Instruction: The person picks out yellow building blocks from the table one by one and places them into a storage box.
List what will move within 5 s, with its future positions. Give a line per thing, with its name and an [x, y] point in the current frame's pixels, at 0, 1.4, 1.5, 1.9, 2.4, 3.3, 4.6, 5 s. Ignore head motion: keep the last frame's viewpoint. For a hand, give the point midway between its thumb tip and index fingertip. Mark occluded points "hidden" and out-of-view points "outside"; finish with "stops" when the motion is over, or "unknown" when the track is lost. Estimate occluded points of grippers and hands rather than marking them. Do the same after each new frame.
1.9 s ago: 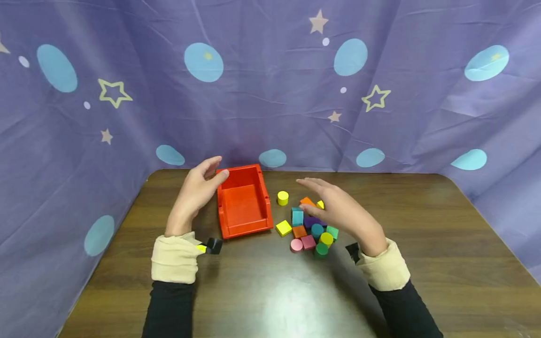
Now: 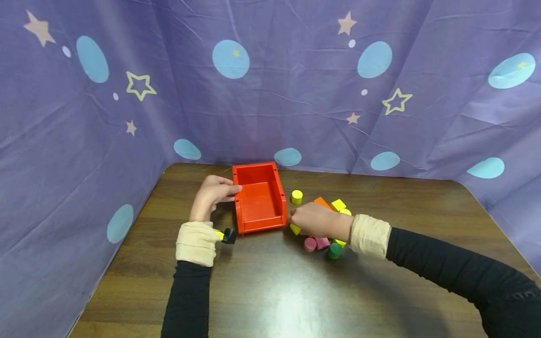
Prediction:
yellow square block: [295, 228] [306, 212] [307, 209] [309, 190] [301, 158] [251, 144] [250, 181] [248, 184]
right hand: [293, 231] [301, 212] [301, 208] [300, 192] [293, 161] [245, 147] [244, 178] [243, 179]

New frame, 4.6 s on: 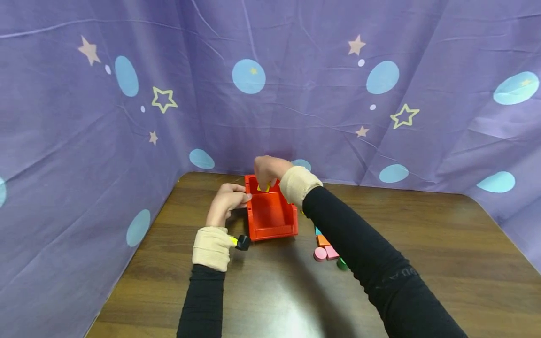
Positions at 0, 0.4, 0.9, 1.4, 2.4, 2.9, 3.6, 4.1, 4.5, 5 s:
yellow square block: [263, 189] [261, 191] [263, 194] [260, 197] hidden hidden [260, 203] stops
right hand: [258, 186] [255, 187] [255, 192] [253, 193] [253, 200] [255, 203] [256, 201] [257, 189] [265, 178] [285, 171]

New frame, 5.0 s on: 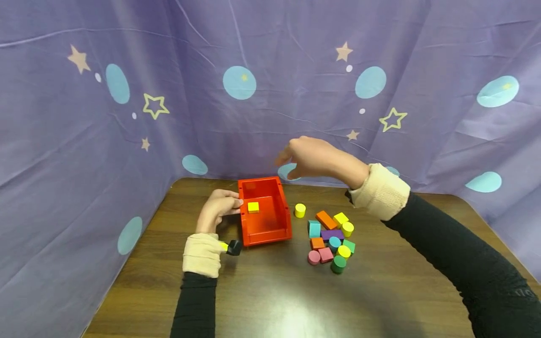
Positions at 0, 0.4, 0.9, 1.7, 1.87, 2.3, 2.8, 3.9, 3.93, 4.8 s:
right hand: [276, 175] [300, 185] [328, 212] [340, 249] [340, 251] [339, 254] [338, 258] [337, 259] stops

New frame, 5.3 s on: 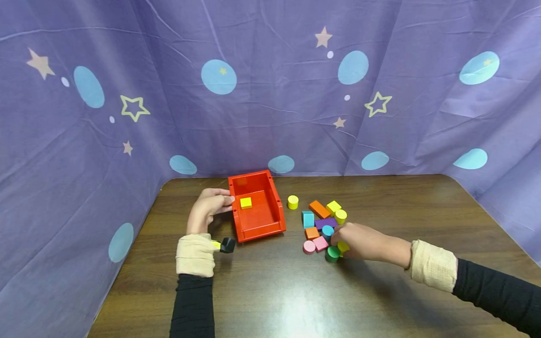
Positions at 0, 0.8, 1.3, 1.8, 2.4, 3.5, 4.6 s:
yellow cylinder block: [343, 247] [345, 243] [341, 226] [336, 203] [318, 183] [260, 166] [242, 176]
right hand: [334, 253] [334, 247] [333, 232] [328, 209] [311, 186] [251, 174] [237, 174]

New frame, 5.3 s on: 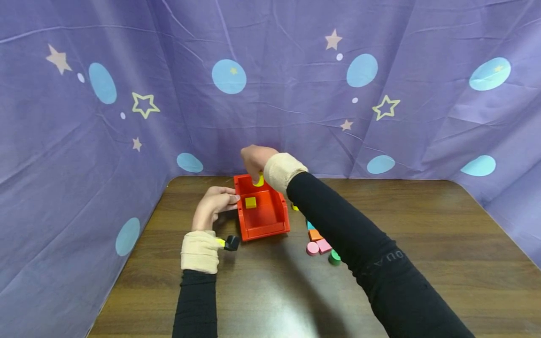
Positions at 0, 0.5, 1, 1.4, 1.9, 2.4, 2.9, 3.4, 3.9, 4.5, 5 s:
right hand: [249, 178] [250, 182] [246, 182] [246, 180] [253, 186] [248, 185] [248, 186] [249, 186] [249, 187] [249, 188] [250, 193]

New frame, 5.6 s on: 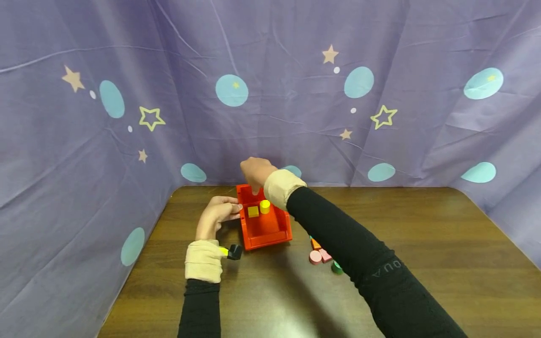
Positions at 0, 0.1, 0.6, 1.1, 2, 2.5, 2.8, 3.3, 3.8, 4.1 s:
right hand: [248, 187] [249, 182] [262, 165] [283, 158] [323, 176] [333, 196] [338, 206] [342, 220] [343, 226] [343, 227]

